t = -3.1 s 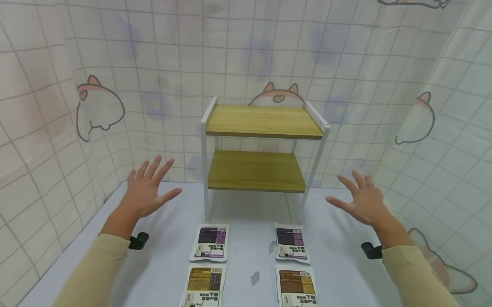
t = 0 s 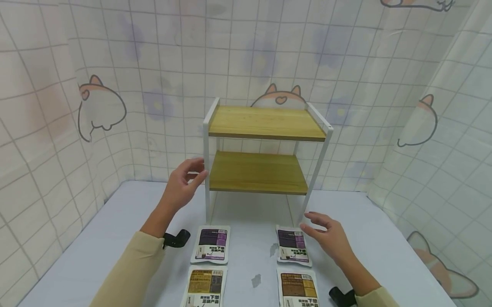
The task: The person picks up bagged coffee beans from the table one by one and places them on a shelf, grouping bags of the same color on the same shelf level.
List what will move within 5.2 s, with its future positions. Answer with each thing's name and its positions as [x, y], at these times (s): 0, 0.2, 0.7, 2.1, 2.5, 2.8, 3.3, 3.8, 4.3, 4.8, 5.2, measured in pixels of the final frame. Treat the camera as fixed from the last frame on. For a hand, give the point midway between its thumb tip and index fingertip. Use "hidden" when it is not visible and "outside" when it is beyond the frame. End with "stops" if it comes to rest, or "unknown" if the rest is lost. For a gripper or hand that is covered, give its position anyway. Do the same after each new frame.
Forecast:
right hand: [299, 217] [298, 220] [294, 228] [292, 239] stops

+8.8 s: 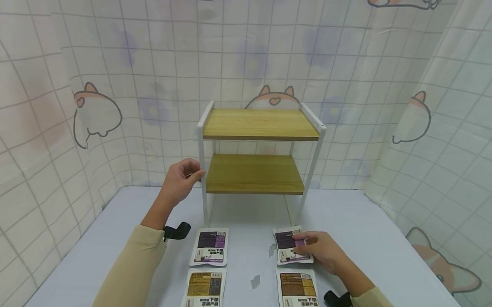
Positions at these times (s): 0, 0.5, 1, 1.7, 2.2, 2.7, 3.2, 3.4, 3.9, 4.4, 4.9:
purple and white coffee bag: [292, 246] [290, 243] [288, 241] [287, 232] [286, 227] [286, 220] [286, 214] [286, 212] [288, 203] [289, 194] [290, 190]
right hand: [291, 241] [288, 239] [287, 236] [287, 227] [286, 222] [285, 216] [285, 210] [286, 208] [288, 200] [288, 191] [289, 186]

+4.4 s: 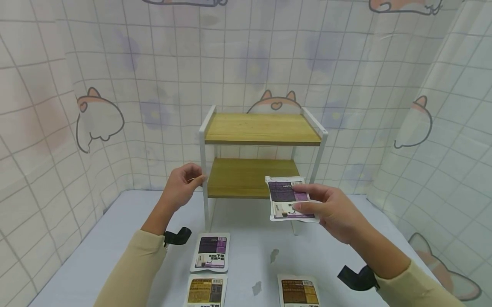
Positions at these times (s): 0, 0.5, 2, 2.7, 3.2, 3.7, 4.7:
purple and white coffee bag: [291, 199] [292, 194] [296, 178] [301, 164] [304, 153] [301, 148] [296, 142]
right hand: [290, 195] [291, 190] [294, 174] [300, 161] [303, 151] [301, 146] [297, 141]

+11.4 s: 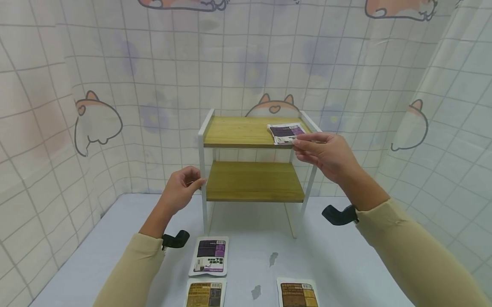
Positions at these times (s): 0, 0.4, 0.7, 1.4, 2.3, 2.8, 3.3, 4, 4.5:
right hand: [292, 140] [291, 139] [292, 140] [290, 139] [289, 138] [290, 138] [292, 139] [289, 159] [278, 177]

